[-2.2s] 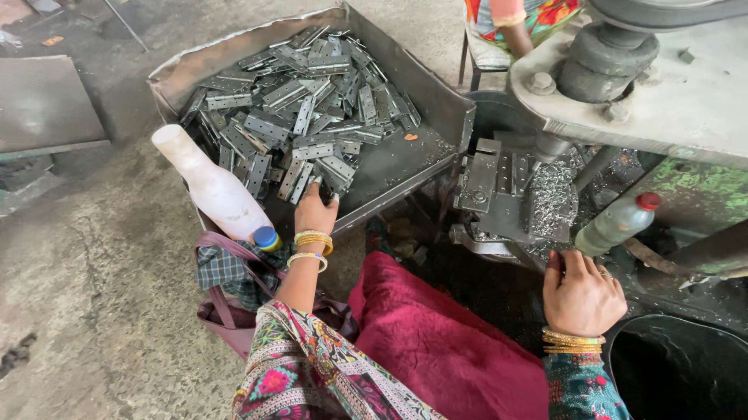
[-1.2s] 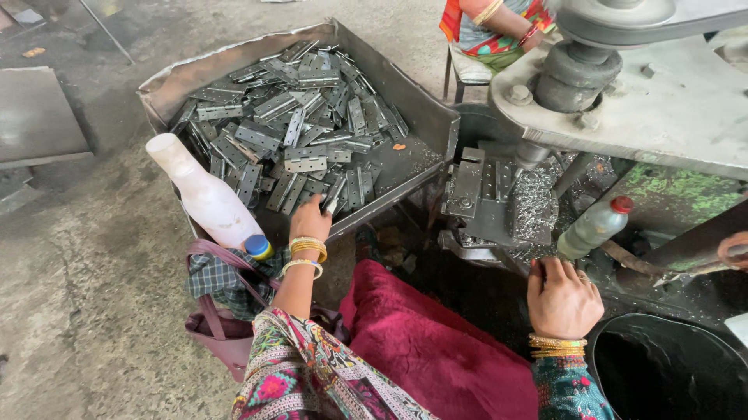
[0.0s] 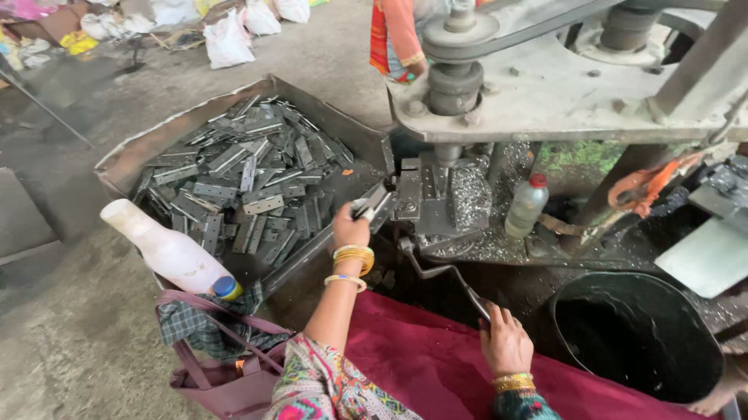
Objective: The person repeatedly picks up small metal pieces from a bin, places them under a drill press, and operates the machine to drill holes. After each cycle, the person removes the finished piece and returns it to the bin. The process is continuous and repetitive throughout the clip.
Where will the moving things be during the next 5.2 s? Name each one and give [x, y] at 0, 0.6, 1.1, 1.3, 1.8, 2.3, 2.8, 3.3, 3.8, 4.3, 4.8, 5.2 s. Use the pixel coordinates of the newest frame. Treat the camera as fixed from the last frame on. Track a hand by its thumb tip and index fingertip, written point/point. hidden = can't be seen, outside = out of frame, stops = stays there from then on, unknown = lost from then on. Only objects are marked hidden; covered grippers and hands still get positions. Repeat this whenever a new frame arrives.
bent metal lever handle: [463, 282] [458, 279] [455, 266] [454, 277] [453, 281] [450, 283] [453, 279] [460, 288] [461, 288] [467, 249] [464, 250] [457, 244]
steel hinge: [374, 199] [425, 199] [426, 189] [427, 186] [426, 185] [422, 182] [426, 182] [433, 182] [436, 172] [435, 220] [433, 190] [430, 199]
left hand: [370, 210]/[364, 201] [421, 232]/[421, 211] [428, 220]/[427, 217] [428, 214]/[424, 206] [427, 216]/[422, 211] [425, 210]/[419, 200] [419, 207]/[418, 199] [423, 205]/[423, 198] [428, 199]/[427, 193] [450, 246]/[442, 225] [447, 212]/[446, 204] [434, 222]/[432, 211]
right hand: [481, 323]/[489, 302] [481, 325]/[487, 301] [475, 298]/[486, 289] [480, 312]/[487, 308] [474, 321]/[482, 311] [467, 319]/[479, 312] [463, 309]/[480, 314] [470, 323]/[482, 312] [474, 327]/[484, 313] [480, 255]/[494, 248] [476, 246]/[491, 239] [471, 243]/[488, 241]

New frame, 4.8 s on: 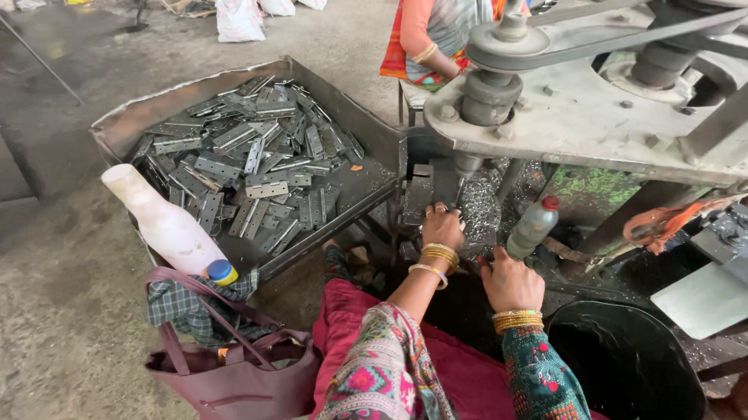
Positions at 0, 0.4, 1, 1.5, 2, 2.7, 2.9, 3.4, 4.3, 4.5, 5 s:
bent metal lever handle: [470, 265] [464, 259] [461, 266] [456, 295] [455, 297] [459, 287] [462, 286] [459, 296] [455, 286] [453, 283] [450, 282]
steel hinge: [444, 201] [440, 210] [439, 206] [435, 210] [433, 205] [440, 189] [444, 178] [442, 183] [438, 190] stops
left hand: [455, 224]/[455, 216] [441, 233]/[440, 221] [437, 224]/[433, 220] [432, 225]/[431, 221] [431, 222]/[428, 218] [438, 213]/[436, 209] [440, 209]/[439, 204] [439, 212]/[438, 200] [323, 218]/[293, 207] [322, 216]/[292, 206] [308, 214]/[297, 197]
right hand: [483, 262]/[499, 257] [479, 259]/[495, 259] [475, 278]/[488, 275] [469, 330]/[482, 319] [462, 327]/[478, 324] [467, 315]/[485, 318] [467, 319]/[484, 324] [468, 331]/[484, 328] [489, 328]/[492, 313] stops

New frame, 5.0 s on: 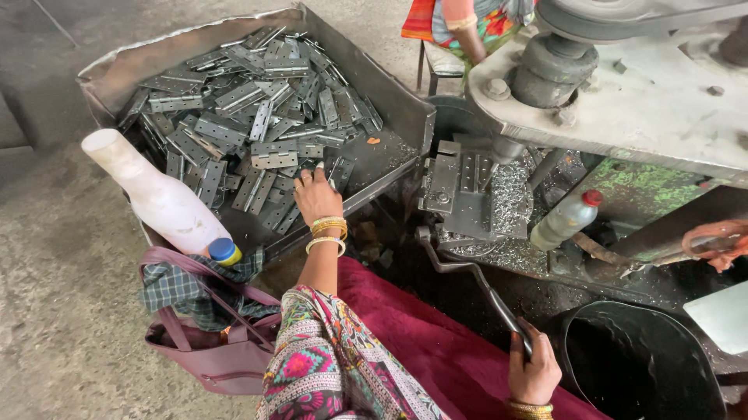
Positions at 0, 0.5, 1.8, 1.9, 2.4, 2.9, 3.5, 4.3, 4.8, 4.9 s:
bent metal lever handle: [483, 280] [487, 286] [487, 291] [485, 280] [483, 279] [482, 280] [485, 286] [484, 292] [496, 268] [496, 269]
steel hinge: [338, 174] [348, 171] [476, 199] [475, 197] [474, 194] [474, 186] [480, 180] [483, 169] [474, 225] [481, 204]
left hand: [331, 188]/[320, 167] [342, 184]/[333, 166] [469, 219]/[467, 203] [467, 219]/[467, 205] [468, 215]/[468, 202] [469, 209]/[468, 198] [471, 206]/[470, 192] [477, 194]/[478, 181] [475, 240]/[473, 226] [490, 212]/[481, 204]
right hand: [516, 333]/[526, 323] [517, 341]/[522, 324] [499, 326]/[510, 321] [496, 315]/[511, 316] [495, 316]/[511, 313] [491, 318]/[509, 317] [492, 318]/[507, 320] [489, 327]/[505, 322] [516, 279]/[530, 279] [517, 279]/[530, 280]

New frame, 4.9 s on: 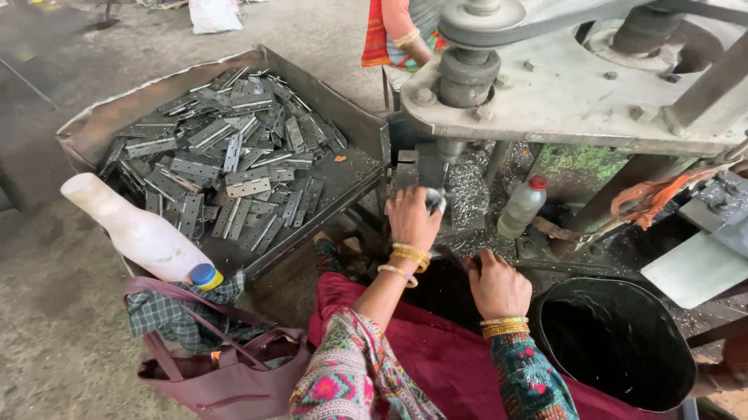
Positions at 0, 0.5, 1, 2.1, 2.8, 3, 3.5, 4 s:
bent metal lever handle: [452, 257] [455, 255] [455, 270] [452, 278] [452, 273] [451, 272] [450, 281] [449, 280]
steel hinge: [431, 199] [433, 207] [432, 192] [429, 188] [432, 183] [431, 185] [430, 184] [429, 174]
left hand: [440, 206]/[431, 200] [436, 225]/[430, 212] [431, 205]/[427, 202] [435, 209]/[425, 198] [427, 208]/[426, 202] [425, 210]/[424, 200] [421, 208]/[421, 202] [423, 203]/[421, 197]
right hand: [470, 262]/[483, 261] [469, 262]/[484, 262] [470, 299]/[482, 293] [461, 309]/[475, 309] [462, 301]/[477, 299] [462, 301]/[478, 302] [459, 303]/[477, 303] [459, 310]/[473, 306]

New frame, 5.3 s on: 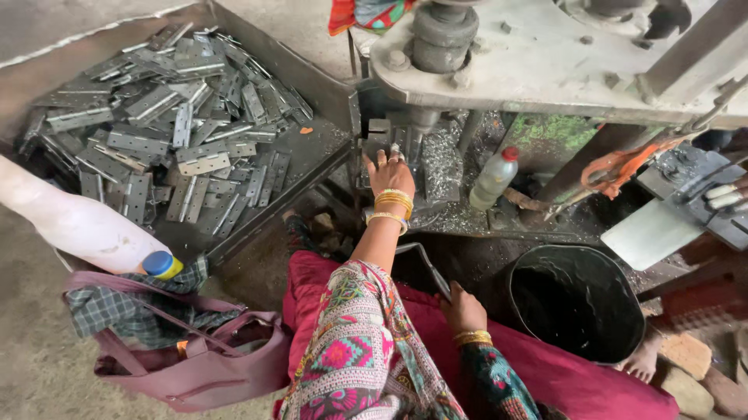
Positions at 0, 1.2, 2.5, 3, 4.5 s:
steel hinge: hidden [241, 184] [385, 183] [400, 177] [399, 169]
left hand: [403, 170]/[402, 159] [254, 195]/[242, 184] [380, 199]/[389, 187] [403, 203]/[399, 194] [401, 189]/[397, 179]
right hand: [438, 295]/[451, 291] [446, 296]/[455, 283] [450, 297]/[458, 282] [450, 291]/[460, 276] [427, 292]/[441, 289]

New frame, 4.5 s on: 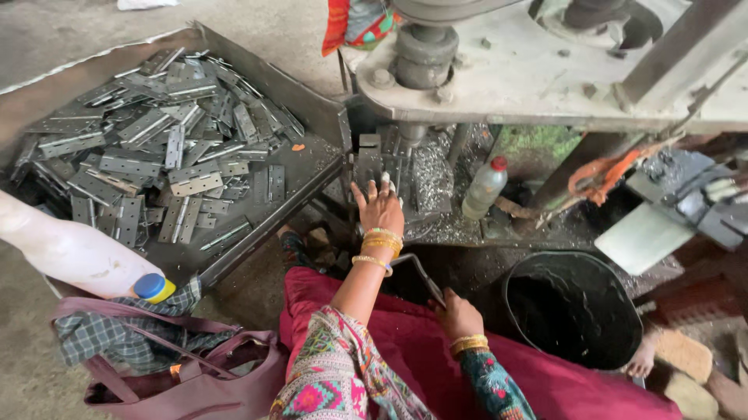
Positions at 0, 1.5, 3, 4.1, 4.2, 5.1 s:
bent metal lever handle: [421, 271] [418, 242] [422, 266] [423, 261] [422, 259] [421, 267]
steel hinge: [395, 175] [393, 215] [394, 181] [393, 176] [393, 177] [387, 170]
left hand: [397, 195]/[394, 185] [400, 230]/[397, 215] [392, 206]/[385, 193] [389, 200]/[391, 188] [389, 202]/[391, 190] [384, 199]/[385, 189]
right hand: [430, 297]/[444, 293] [433, 244]/[449, 231] [426, 300]/[439, 295] [430, 287]/[447, 282] [431, 287]/[447, 283] [432, 298]/[449, 293]

